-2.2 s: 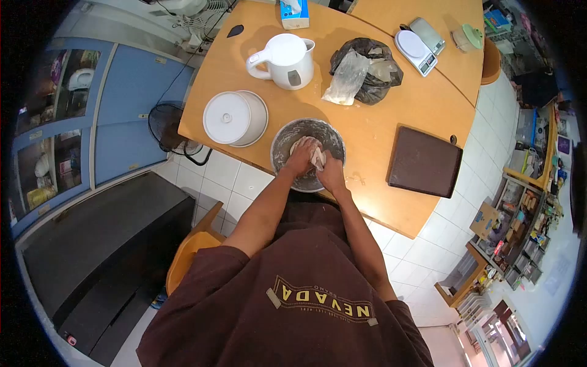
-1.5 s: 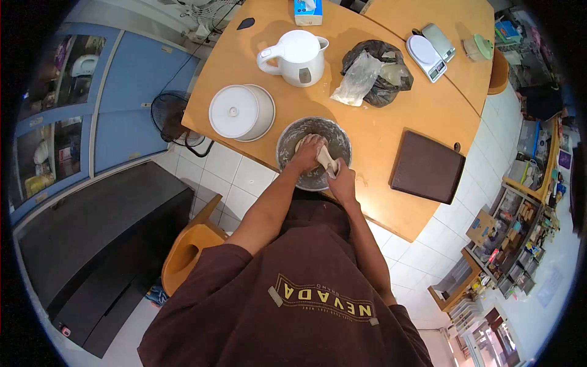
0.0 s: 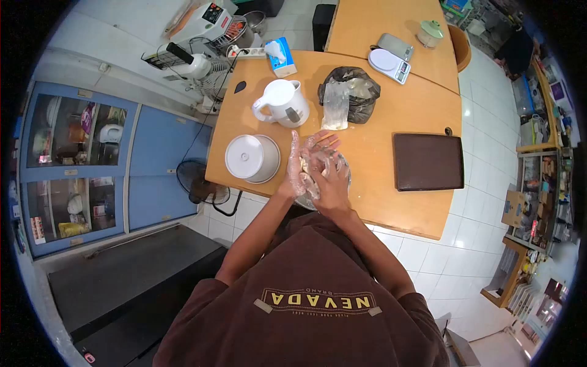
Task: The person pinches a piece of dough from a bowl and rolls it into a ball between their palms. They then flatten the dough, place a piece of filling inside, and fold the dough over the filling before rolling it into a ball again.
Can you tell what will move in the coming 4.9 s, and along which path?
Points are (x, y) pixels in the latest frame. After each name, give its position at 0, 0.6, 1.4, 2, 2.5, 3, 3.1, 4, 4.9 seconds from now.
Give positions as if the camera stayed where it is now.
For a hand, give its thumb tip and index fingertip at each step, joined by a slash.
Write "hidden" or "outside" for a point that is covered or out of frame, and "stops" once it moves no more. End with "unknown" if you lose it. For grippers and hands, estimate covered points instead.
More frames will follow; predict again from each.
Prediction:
small piece of dough: (305, 168) hidden hidden (253, 198) (312, 220) (343, 234) (349, 231) (342, 227) (328, 222)
left hand: (292, 132)/(327, 131) (269, 152)/(301, 135) (223, 163)/(259, 143) (229, 172)/(277, 136) (270, 207)/(322, 149) (312, 228)/(345, 161) (298, 224)/(348, 158) (304, 220)/(337, 150) (281, 220)/(306, 128)
right hand: (312, 184)/(308, 162) (259, 178)/(266, 142) (210, 190)/(237, 140) (255, 202)/(271, 134) (333, 221)/(341, 144) (372, 241)/(360, 164) (375, 228)/(366, 155) (375, 232)/(355, 150) (354, 234)/(337, 157)

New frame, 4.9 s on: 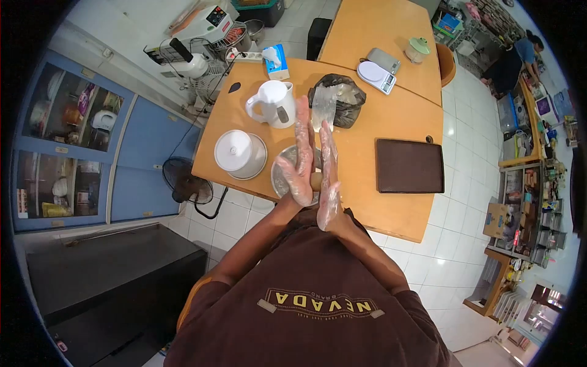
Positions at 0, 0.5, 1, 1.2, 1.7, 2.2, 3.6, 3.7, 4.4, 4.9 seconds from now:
small piece of dough: (316, 181) (321, 183) (331, 189) (330, 187) (327, 186) (321, 188) (248, 143) (249, 142) (254, 135) (250, 130)
left hand: (275, 169)/(301, 102) (282, 168)/(311, 107) (305, 183)/(324, 123) (278, 179)/(317, 106) (281, 170)/(311, 111) (285, 184)/(305, 115) (204, 148)/(243, 83) (199, 128)/(238, 79) (199, 135)/(253, 77) (200, 111)/(250, 71)

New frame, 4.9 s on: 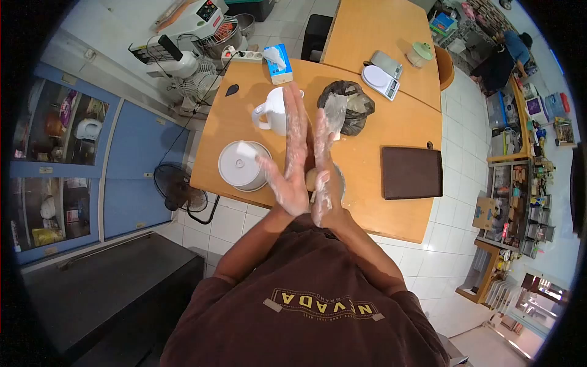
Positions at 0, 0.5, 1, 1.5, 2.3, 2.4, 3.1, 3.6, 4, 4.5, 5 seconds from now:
small piece of dough: (312, 180) (316, 189) (319, 197) (330, 201) (333, 205) (338, 203) (335, 208) (350, 209) (352, 212) (344, 198) (336, 204)
left hand: (254, 160)/(297, 98) (276, 162)/(299, 101) (277, 173)/(314, 119) (299, 206)/(312, 124) (300, 194)/(321, 122) (300, 212)/(324, 128) (303, 214)/(326, 126) (311, 235)/(345, 134) (309, 228)/(345, 126) (298, 193)/(339, 119) (300, 183)/(332, 123)
right hand: (330, 180)/(323, 117) (326, 188)/(318, 131) (336, 201)/(324, 136) (354, 197)/(340, 123) (345, 206)/(339, 140) (343, 199)/(340, 138) (355, 210)/(358, 140) (383, 218)/(375, 134) (393, 211)/(371, 130) (363, 193)/(356, 131) (353, 223)/(345, 145)

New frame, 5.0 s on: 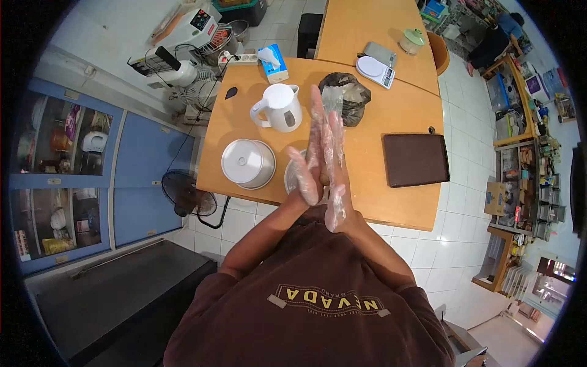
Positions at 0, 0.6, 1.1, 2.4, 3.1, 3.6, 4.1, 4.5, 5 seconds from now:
small piece of dough: (325, 178) (345, 182) (335, 184) (334, 192) (336, 189) (339, 186) (342, 180) (338, 180) (331, 184)
left hand: (284, 158)/(316, 103) (309, 203)/(335, 113) (293, 172)/(325, 104) (302, 172)/(325, 107) (292, 179)/(320, 107) (305, 191)/(322, 111) (290, 192)/(326, 109) (285, 183)/(323, 106) (291, 167)/(320, 114)
right hand: (341, 194)/(329, 121) (382, 167)/(362, 102) (363, 181)/(347, 118) (350, 205)/(345, 133) (362, 210)/(347, 128) (378, 188)/(353, 114) (358, 187)/(359, 113) (360, 178)/(348, 114) (355, 196)/(338, 123)

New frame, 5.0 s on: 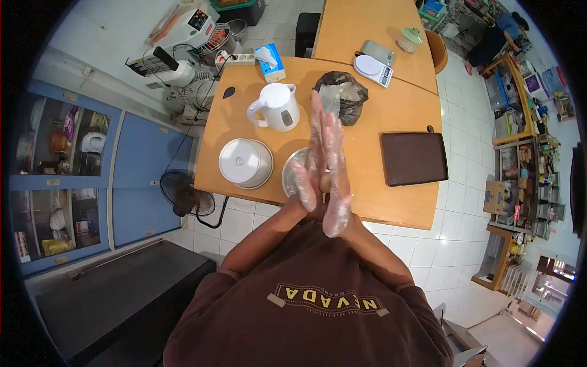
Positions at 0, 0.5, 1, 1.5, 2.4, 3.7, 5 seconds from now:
small piece of dough: (326, 183) (337, 187) (328, 188) (327, 189) (337, 182) (333, 186) (328, 190)
left hand: (285, 166)/(314, 112) (298, 195)/(329, 117) (276, 185)/(318, 103) (296, 182)/(320, 113) (291, 194)/(327, 108) (276, 185)/(325, 106) (283, 192)/(316, 103)
right hand: (349, 195)/(332, 121) (359, 204)/(348, 117) (351, 190)/(340, 117) (345, 204)/(337, 119) (372, 194)/(358, 105) (366, 193)/(350, 108) (356, 189)/(347, 116)

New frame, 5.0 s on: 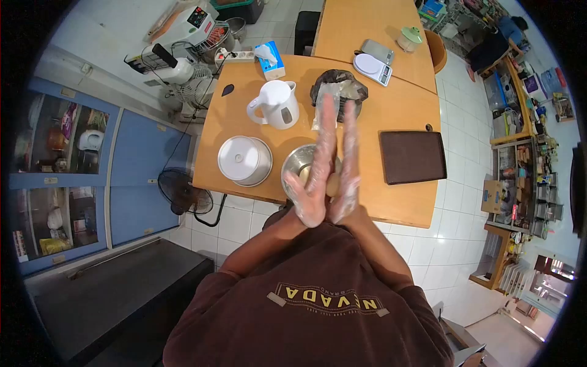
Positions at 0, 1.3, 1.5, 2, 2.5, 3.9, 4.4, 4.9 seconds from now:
left hand: (290, 186)/(321, 99) (285, 153)/(319, 106) (292, 171)/(331, 108) (292, 169)/(328, 107) (292, 173)/(323, 108) (288, 172)/(328, 103) (295, 177)/(324, 103) (306, 183)/(335, 112)
right hand: (361, 185)/(351, 113) (349, 208)/(333, 130) (338, 170)/(359, 109) (350, 195)/(350, 121) (347, 212)/(341, 131) (352, 188)/(352, 114) (364, 188)/(350, 121) (365, 189)/(358, 118)

